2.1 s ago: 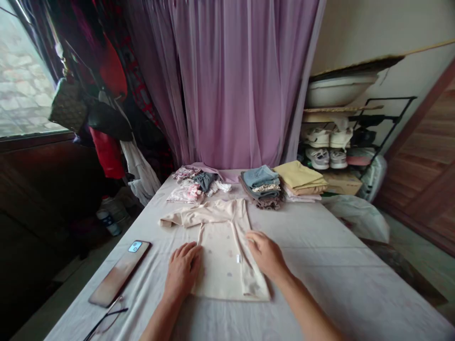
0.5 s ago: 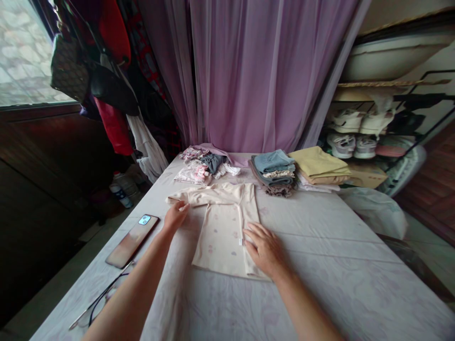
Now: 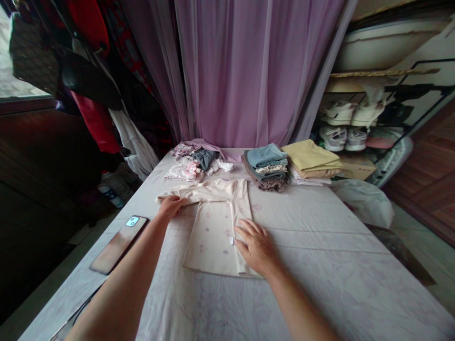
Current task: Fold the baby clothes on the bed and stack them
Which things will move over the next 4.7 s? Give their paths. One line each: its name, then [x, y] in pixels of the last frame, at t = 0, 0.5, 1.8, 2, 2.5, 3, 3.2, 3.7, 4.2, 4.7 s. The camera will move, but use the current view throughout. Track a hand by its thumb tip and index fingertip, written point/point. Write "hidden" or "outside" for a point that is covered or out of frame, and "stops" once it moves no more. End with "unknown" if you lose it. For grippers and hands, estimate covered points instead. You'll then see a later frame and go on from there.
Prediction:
left hand: [190, 197]/[183, 204] [232, 207]/[232, 203] [234, 253]/[244, 249] [233, 254]/[244, 251] [247, 252]/[248, 235] [244, 245]/[252, 240] [244, 245]/[251, 239] [243, 254]/[251, 248] [233, 237]/[241, 237] [248, 223]/[248, 210]
right hand: [238, 240]/[233, 228] [258, 221]/[253, 214] [240, 184]/[239, 179] [240, 183]/[237, 178] [233, 197]/[229, 189] [229, 193]/[232, 185] [224, 195]/[227, 185] [221, 191]/[221, 186] [246, 227]/[242, 211] [248, 276]/[239, 248]

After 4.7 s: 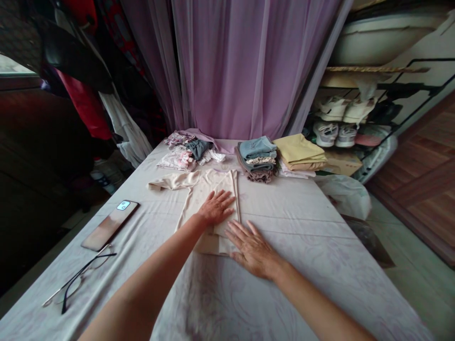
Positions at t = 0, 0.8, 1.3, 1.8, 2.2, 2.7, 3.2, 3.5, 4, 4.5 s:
left hand: [234, 211]/[235, 199] [233, 224]/[238, 210] [223, 231]/[229, 218] [222, 249]/[229, 231] [187, 221]/[192, 213] [182, 181]/[185, 179] [185, 171]/[183, 172] [186, 176]/[188, 170] [200, 220]/[200, 205] [148, 190]/[147, 187]
right hand: [228, 255]/[222, 232] [226, 271]/[217, 247] [228, 254]/[220, 240] [225, 217]/[222, 206] [228, 213]/[224, 206] [231, 175]/[236, 178] [231, 174]/[233, 176] [231, 173]/[234, 169] [215, 207]/[215, 196] [228, 203]/[222, 200]

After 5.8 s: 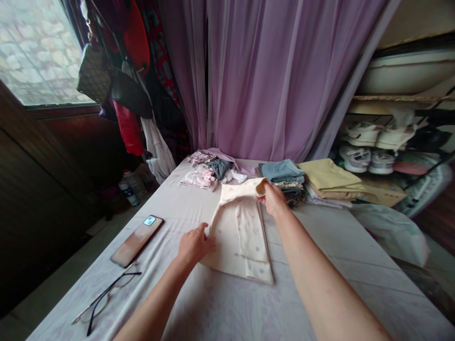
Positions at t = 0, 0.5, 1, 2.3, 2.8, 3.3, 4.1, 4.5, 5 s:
cream long-sleeved baby shirt: [237, 230] [247, 229] [249, 229] hidden [246, 229] [246, 229] [244, 230] [248, 226] [247, 225]
left hand: [211, 238]/[208, 228] [235, 242]/[234, 227] [241, 249]/[240, 229] [240, 201]/[239, 194] [230, 190]/[235, 186] [228, 188]/[235, 190] [231, 187]/[230, 186] [244, 219]/[245, 202] [243, 250]/[244, 228]
right hand: [261, 180]/[259, 182] [287, 184]/[285, 187] [291, 188]/[285, 187] unknown

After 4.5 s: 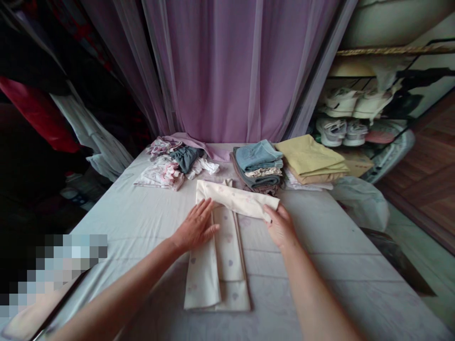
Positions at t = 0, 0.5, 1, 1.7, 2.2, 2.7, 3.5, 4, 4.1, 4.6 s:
left hand: [215, 225]/[216, 203] [212, 271]/[215, 237] [199, 314]/[200, 268] [190, 305]/[197, 281] [214, 274]/[214, 241] [215, 277]/[214, 240] [216, 278]/[212, 240] [211, 268]/[210, 241] [205, 253]/[208, 234] [213, 197]/[213, 188]
right hand: [264, 204]/[264, 196] [249, 237]/[248, 226] [212, 289]/[205, 286] [219, 286]/[202, 287] [203, 187]/[201, 187] [198, 184]/[200, 185] [196, 181]/[197, 173] [233, 193]/[230, 192] [262, 200]/[258, 199] [263, 205]/[268, 207]

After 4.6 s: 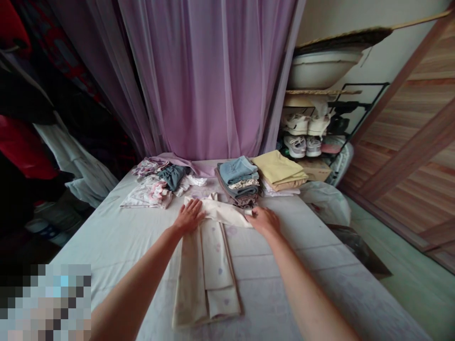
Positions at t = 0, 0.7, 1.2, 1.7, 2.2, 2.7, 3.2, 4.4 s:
left hand: [202, 211]/[202, 203] [202, 213]/[195, 200] [190, 207]/[187, 196] [190, 212]/[194, 203] [208, 218]/[204, 206] [212, 225]/[210, 211] [208, 243]/[210, 225] [200, 279]/[208, 262]
right hand: [248, 214]/[252, 216] [231, 227]/[223, 223] [187, 280]/[184, 277] [185, 277]/[184, 276] [188, 305]/[185, 276] [189, 313]/[185, 280] [192, 312]/[185, 284] [203, 322]/[193, 304]

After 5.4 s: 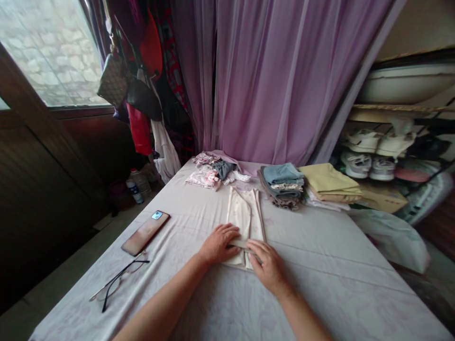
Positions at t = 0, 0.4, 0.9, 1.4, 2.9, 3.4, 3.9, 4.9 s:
left hand: [239, 252]/[242, 236] [239, 245]/[238, 242] [240, 246]/[239, 242] [239, 242]/[239, 242] [243, 252]/[244, 234] stops
right hand: [253, 253]/[245, 244] [254, 252]/[245, 240] [254, 252]/[245, 242] [253, 252]/[245, 242] [260, 225]/[254, 219] [244, 203]/[246, 208] [239, 202]/[242, 205] [233, 205]/[232, 198]

